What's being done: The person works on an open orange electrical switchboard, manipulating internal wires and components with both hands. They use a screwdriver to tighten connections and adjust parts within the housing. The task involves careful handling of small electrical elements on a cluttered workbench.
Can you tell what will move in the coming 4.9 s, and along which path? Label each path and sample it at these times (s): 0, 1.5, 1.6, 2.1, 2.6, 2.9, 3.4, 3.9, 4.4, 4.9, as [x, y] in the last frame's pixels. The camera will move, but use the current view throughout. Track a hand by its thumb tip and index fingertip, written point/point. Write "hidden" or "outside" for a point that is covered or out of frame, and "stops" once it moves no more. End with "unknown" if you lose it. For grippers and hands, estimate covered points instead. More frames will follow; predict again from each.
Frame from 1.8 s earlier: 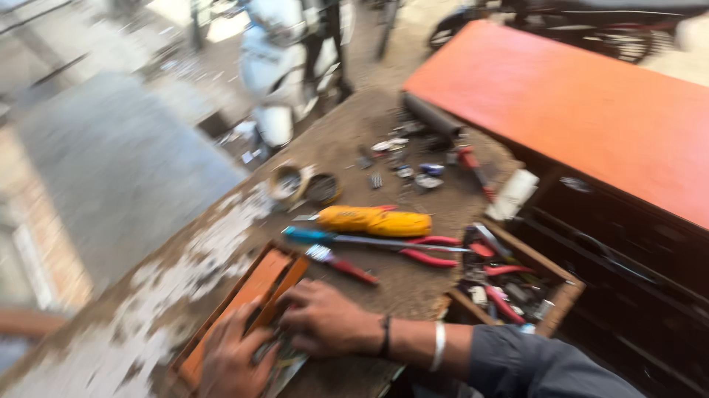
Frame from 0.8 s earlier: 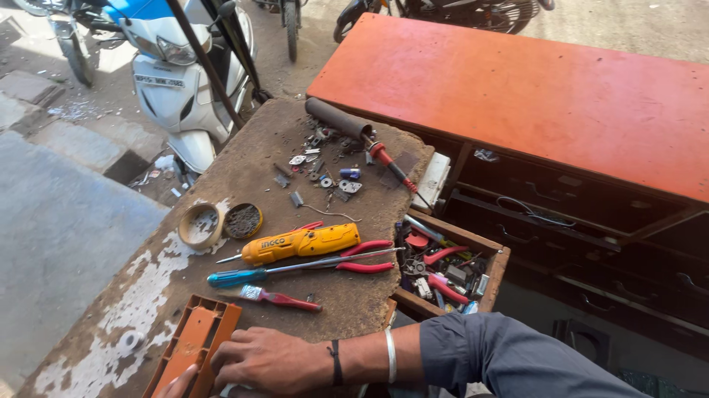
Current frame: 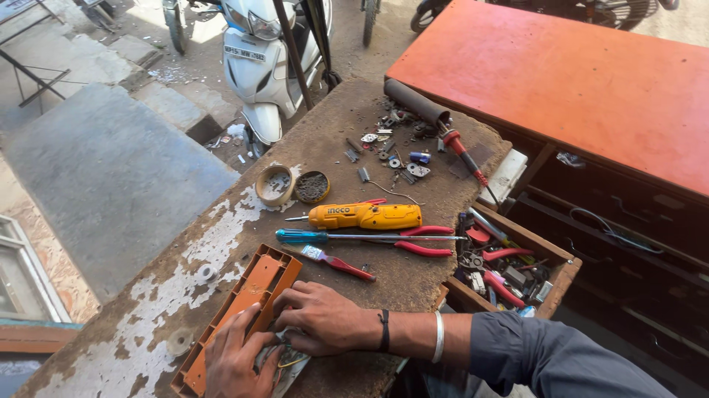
white switchboard panel with wires: [286, 365] [276, 365] [275, 367] [273, 369] [272, 369] [270, 370] [273, 370] [272, 365] [272, 369] [272, 374]
left hand: [279, 352]/[273, 335] [276, 348]/[270, 329] [274, 348]/[269, 329] [273, 355]/[272, 341] [279, 352]/[272, 346] [278, 353]/[271, 347] [281, 352]/[270, 343] [280, 354]/[277, 341] [280, 352]/[269, 346] [271, 355]/[270, 351]
right hand: [292, 341]/[282, 330] [285, 340]/[280, 331] [287, 340]/[281, 331] [288, 339]/[274, 330] [292, 335]/[278, 334] [290, 336]/[277, 336] [294, 338]/[276, 339] [290, 314]/[284, 309] [293, 342]/[275, 338] [293, 349]/[281, 340]

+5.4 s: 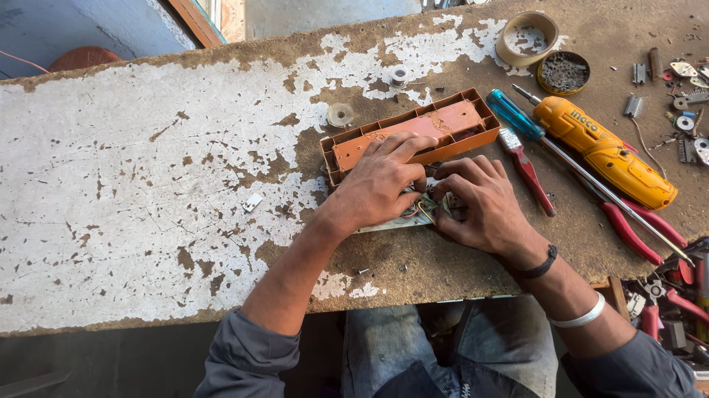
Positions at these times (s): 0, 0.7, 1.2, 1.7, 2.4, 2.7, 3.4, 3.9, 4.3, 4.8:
red plastic spool: [682, 273] [682, 273] [682, 273] [682, 273] [682, 273] [682, 273] [682, 273] outside outside outside
white switchboard panel with wires: [410, 206] [409, 204] [404, 204] [411, 204] [424, 200] [432, 193] [433, 195] [434, 199] [436, 197] [431, 195]
left hand: [418, 201]/[416, 190] [419, 197]/[416, 184] [420, 196]/[420, 185] [420, 197]/[421, 183] [428, 196]/[421, 184] [441, 214]/[443, 192] [441, 213]/[447, 193] [440, 217]/[448, 195] [443, 216]/[451, 194] [450, 213]/[449, 191]
right hand: [439, 218]/[439, 198] [441, 213]/[441, 197] [443, 215]/[444, 189] [442, 215]/[449, 196] [512, 272]/[522, 256] [636, 334]/[653, 325] outside outside outside outside

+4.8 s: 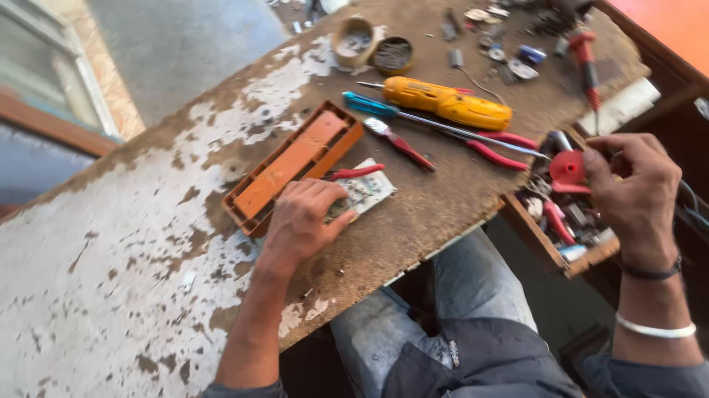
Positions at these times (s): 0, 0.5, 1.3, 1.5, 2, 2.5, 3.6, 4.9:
blue-handled screwdriver: [436, 125] [428, 130] [440, 83] [408, 98] [379, 92] [345, 101] [342, 123] [297, 117]
red plastic spool: [569, 169] [545, 180] stops
white switchboard panel with wires: [330, 208] [322, 214] [321, 217] [324, 215] [325, 218] [324, 216] [320, 216] [318, 218]
left hand: [354, 216]/[344, 198] [352, 218]/[342, 198] [349, 222]/[343, 197] [348, 218]/[338, 206] [350, 218]/[337, 207] [346, 216]/[336, 204] [337, 213]/[332, 206] [338, 210]/[329, 203]
right hand: [583, 159]/[588, 150] [387, 143]/[381, 117] [437, 38]/[421, 32] [434, 63]/[406, 35] [390, 58]/[357, 28] [358, 50]/[297, 47] [355, 73]/[306, 92] [296, 112]/[281, 137]

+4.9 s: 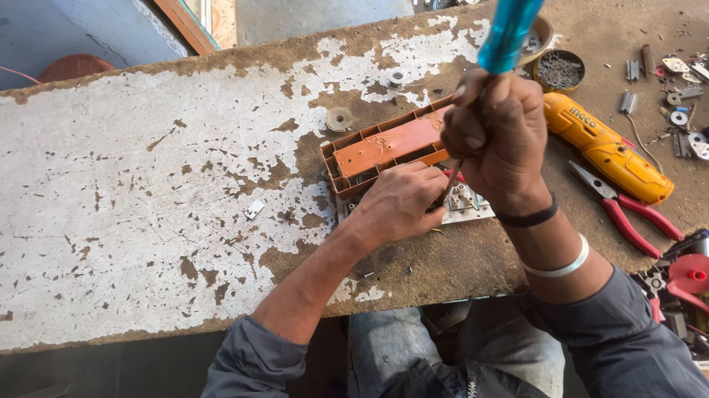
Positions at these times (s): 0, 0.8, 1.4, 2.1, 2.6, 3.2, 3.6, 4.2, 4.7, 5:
blue-handled screwdriver: [482, 99] [533, 87] [523, 98] [500, 119] [497, 132] [491, 136] [508, 134] [498, 106] [503, 124] [505, 123]
left hand: [445, 208]/[438, 196] [440, 211]/[452, 176] [438, 212]/[449, 180] [440, 213]/[452, 175] [439, 212]/[455, 174] [436, 212]/[450, 181] [451, 217]/[447, 200] [442, 219]/[437, 208] [432, 211]/[448, 202] [433, 205]/[451, 196]
right hand: [515, 100]/[469, 117] [572, 73]/[543, 75] [565, 80]/[532, 84] [532, 118]/[498, 123] [522, 141]/[494, 136] [516, 145]/[490, 140] [536, 141]/[500, 146] [638, 0]/outside [611, 48]/outside [588, 61]/outside

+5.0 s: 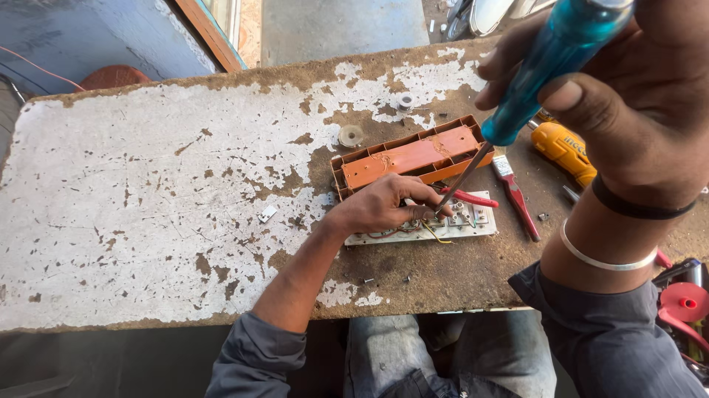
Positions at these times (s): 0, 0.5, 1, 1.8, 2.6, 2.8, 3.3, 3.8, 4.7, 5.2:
blue-handled screwdriver: [490, 144] [494, 142] [490, 162] [500, 172] [501, 147] [503, 146] [497, 145] [496, 146] [496, 155] [530, 156]
right hand: [557, 96]/[584, 2] [564, 101]/[538, 77] [523, 135]/[527, 99] [598, 168]/[537, 128] [578, 112]/[549, 94] [574, 102]/[544, 80] [582, 100]/[531, 56] [574, 106]/[528, 63] [548, 119]/[526, 65] [566, 95]/[543, 80]

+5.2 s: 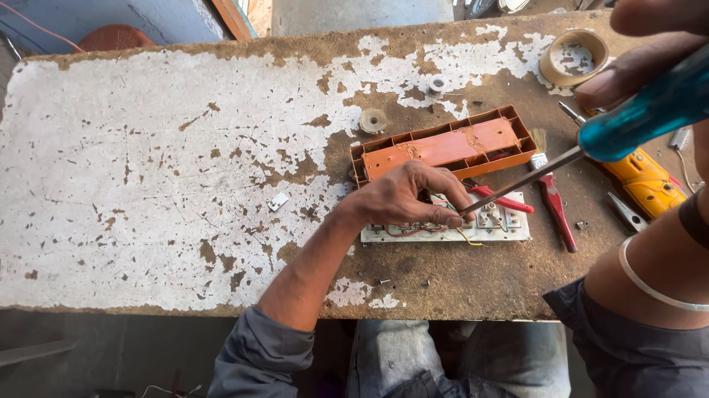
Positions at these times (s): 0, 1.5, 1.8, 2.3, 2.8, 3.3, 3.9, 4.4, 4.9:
blue-handled screwdriver: [579, 151] [608, 198] [623, 195] [577, 177] [591, 150] [598, 123] [559, 122] [557, 121] [474, 136]
left hand: [453, 226]/[467, 217] [453, 225]/[466, 212] [456, 229]/[466, 217] [454, 229]/[465, 217] [463, 206]/[474, 196] [463, 209]/[467, 196] [446, 209]/[449, 198] [443, 204]/[448, 196] [436, 206]/[434, 200]
right hand: [636, 80]/[604, 60] [608, 132]/[615, 132] [611, 144]/[619, 143] [600, 116]/[598, 109] [628, 98]/[616, 86] [611, 91]/[588, 75] [573, 79]/[538, 64] [578, 84]/[539, 68] [552, 125]/[506, 90]

